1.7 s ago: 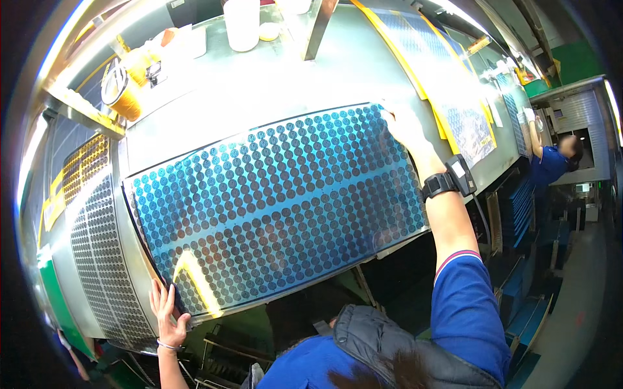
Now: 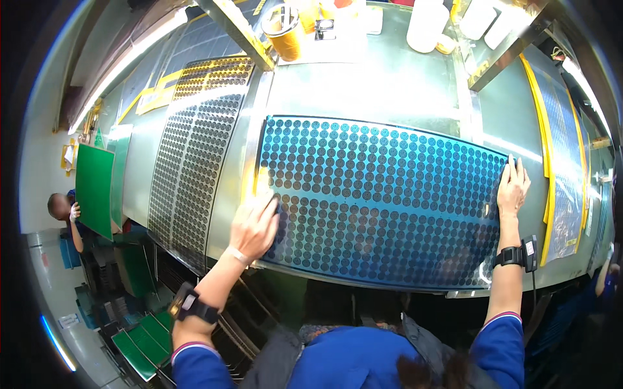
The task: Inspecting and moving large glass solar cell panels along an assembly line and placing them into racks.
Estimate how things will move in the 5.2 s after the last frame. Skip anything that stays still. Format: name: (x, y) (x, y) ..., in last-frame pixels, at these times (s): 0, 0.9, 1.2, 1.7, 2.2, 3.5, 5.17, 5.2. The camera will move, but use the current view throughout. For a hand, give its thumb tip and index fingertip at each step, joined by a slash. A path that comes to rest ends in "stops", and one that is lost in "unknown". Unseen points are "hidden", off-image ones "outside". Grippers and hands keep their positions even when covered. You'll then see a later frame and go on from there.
blue panel: (380, 202) (417, 208) (412, 207) (416, 207) (397, 204) (402, 207) stops
clear film with black circles: (380, 202) (417, 208) (412, 207) (416, 207) (397, 204) (402, 207) hidden hidden
left hand: (276, 217)/(276, 198) (259, 125)/(253, 112) (263, 128)/(258, 115) (264, 126)/(261, 112) (305, 244)/(293, 218) (314, 282)/(294, 249) (295, 188)/(295, 193) (294, 189)/(295, 191)
right hand: (508, 168)/(511, 156) (480, 287)/(507, 253) (479, 285)/(502, 259) (484, 286)/(505, 256) (476, 188)/(480, 168) (526, 270)/(523, 270) (397, 254)/(412, 231) (398, 251)/(413, 228)

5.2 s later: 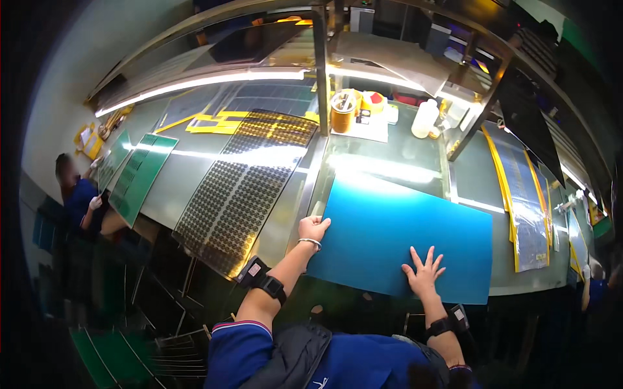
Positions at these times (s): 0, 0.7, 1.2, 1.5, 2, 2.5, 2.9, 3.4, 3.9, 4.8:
clear film with black circles: (243, 188) (241, 196) (227, 211) (318, 219) (373, 265) (369, 271) (369, 269) (340, 214) (398, 231) (394, 226)
left hand: (329, 218)/(328, 221) (221, 260)/(222, 261) (198, 290)/(201, 272) (207, 255)/(210, 246) (259, 258)/(260, 256) (264, 266)/(263, 264) (270, 267)/(272, 264) (278, 153)/(306, 142) (291, 214)/(280, 198) (308, 254)/(318, 238)
right hand: (403, 267)/(412, 250) (305, 262)/(297, 236) (262, 268)/(252, 253) (415, 248)/(407, 239) (464, 307)/(458, 301) (464, 304)/(459, 304) (467, 302)/(464, 303) (464, 229)/(479, 196) (493, 256)/(491, 249) (503, 261)/(503, 257)

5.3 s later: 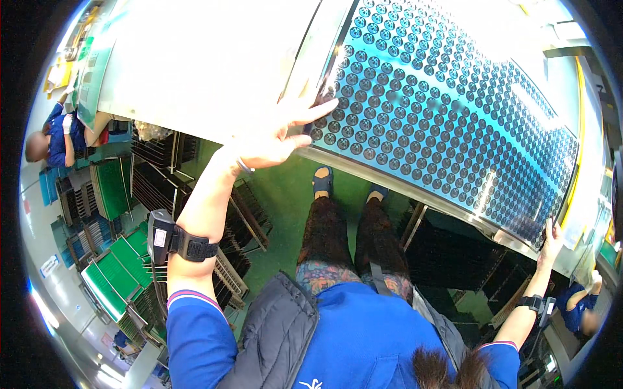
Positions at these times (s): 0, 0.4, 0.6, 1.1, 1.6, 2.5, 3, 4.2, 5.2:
blue panel: (458, 102) (458, 102) (458, 102) (458, 102) (458, 102) (458, 102) (458, 102) (458, 102) (445, 158)
clear film with black circles: (458, 102) (460, 106) (460, 120) (487, 133) (487, 134) (472, 124) (488, 140) (482, 136) (458, 168)
left hand: (309, 141)/(337, 102) (307, 141)/(337, 100) (294, 140)/(330, 104) (277, 148)/(303, 110) (276, 153)/(304, 113) (373, 104)/(382, 72) outside (351, 5)/outside (337, 183)/(339, 183)
right hand: (549, 222)/(550, 216) (549, 224)/(550, 219) (547, 229)/(552, 212) (559, 150)/(562, 141) (559, 147)/(561, 135) (556, 147)/(564, 138) (546, 159)/(558, 147) (555, 148)/(565, 141) (515, 250)/(517, 237)

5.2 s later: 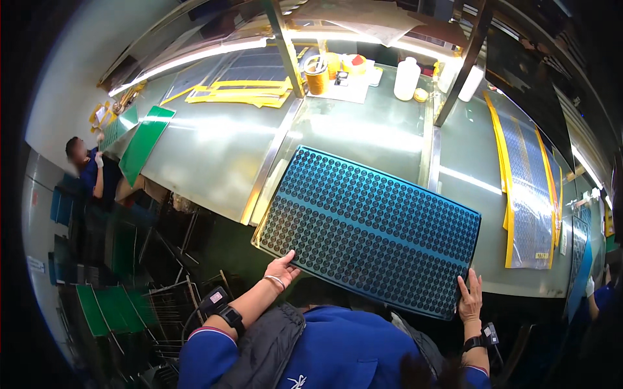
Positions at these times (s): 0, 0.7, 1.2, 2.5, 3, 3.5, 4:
blue panel: (375, 233) (376, 239) (372, 244) (368, 244) (370, 246) (367, 249) (363, 252)
clear film with black circles: (375, 233) (356, 225) (355, 226) (357, 229) (362, 232) (366, 244) (362, 250)
left hand: (291, 251)/(294, 253) (323, 179)/(311, 157) (300, 168)/(287, 154) (309, 173)/(302, 154) (313, 175)/(302, 153) (371, 254)/(385, 230) (308, 304)/(311, 307)
right hand: (467, 291)/(460, 277) (430, 233)/(432, 217) (483, 231)/(492, 220) (480, 230)/(487, 217) (478, 230)/(485, 217) (479, 231)/(485, 218) (501, 276)/(512, 273)

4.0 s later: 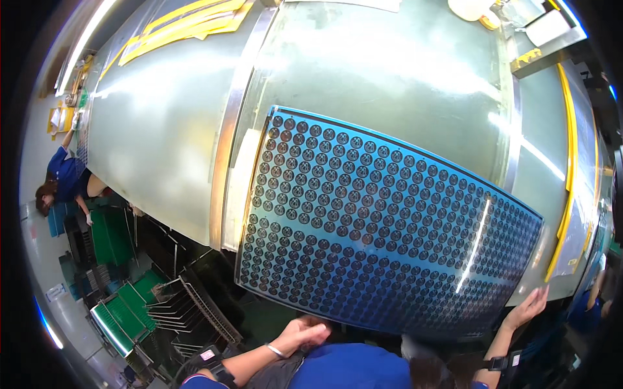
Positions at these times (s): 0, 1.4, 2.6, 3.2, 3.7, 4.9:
blue panel: (389, 243) (376, 221) hidden hidden hidden hidden
clear film with black circles: (389, 243) (376, 221) hidden hidden hidden hidden
blue panel with block grid pattern: hidden hidden hidden hidden (553, 201) (157, 171)
left hand: (324, 328)/(327, 324) (341, 262)/(343, 258) outside (263, 375)/(264, 335) (403, 332)/(410, 284) (110, 205)/(110, 190)
right hand: (538, 291)/(547, 287) (450, 301)/(478, 296) unknown

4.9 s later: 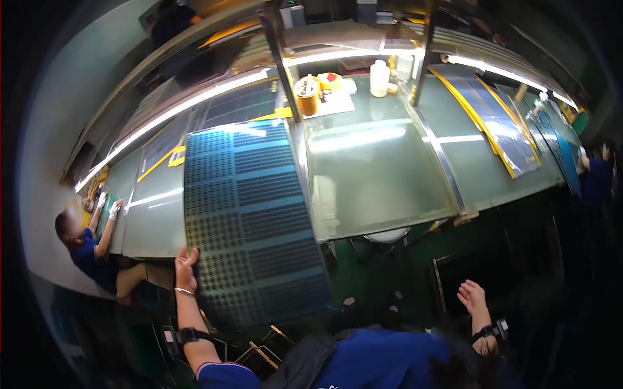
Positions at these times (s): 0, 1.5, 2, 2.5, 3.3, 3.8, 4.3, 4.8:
blue panel with block grid pattern: (248, 219) (255, 209) (255, 209) (255, 232) (232, 249) (248, 204) stops
blue panel: hidden hidden (558, 232) (466, 115) (403, 139) (389, 192) (390, 195) (389, 182)
left hand: (195, 252)/(192, 243) (388, 208)/(381, 195) (386, 216)/(378, 203) (260, 294)/(263, 291) (257, 323)/(250, 313) (251, 275)/(248, 274) (309, 203)/(302, 193) (313, 197)/(312, 206)
right hand: (465, 285)/(467, 280) (494, 280)/(494, 280) (581, 274)/(586, 271) (522, 180)/(515, 174) (452, 176)/(448, 171) (411, 224)/(406, 223) (454, 198)/(447, 184) (419, 219)/(424, 198)

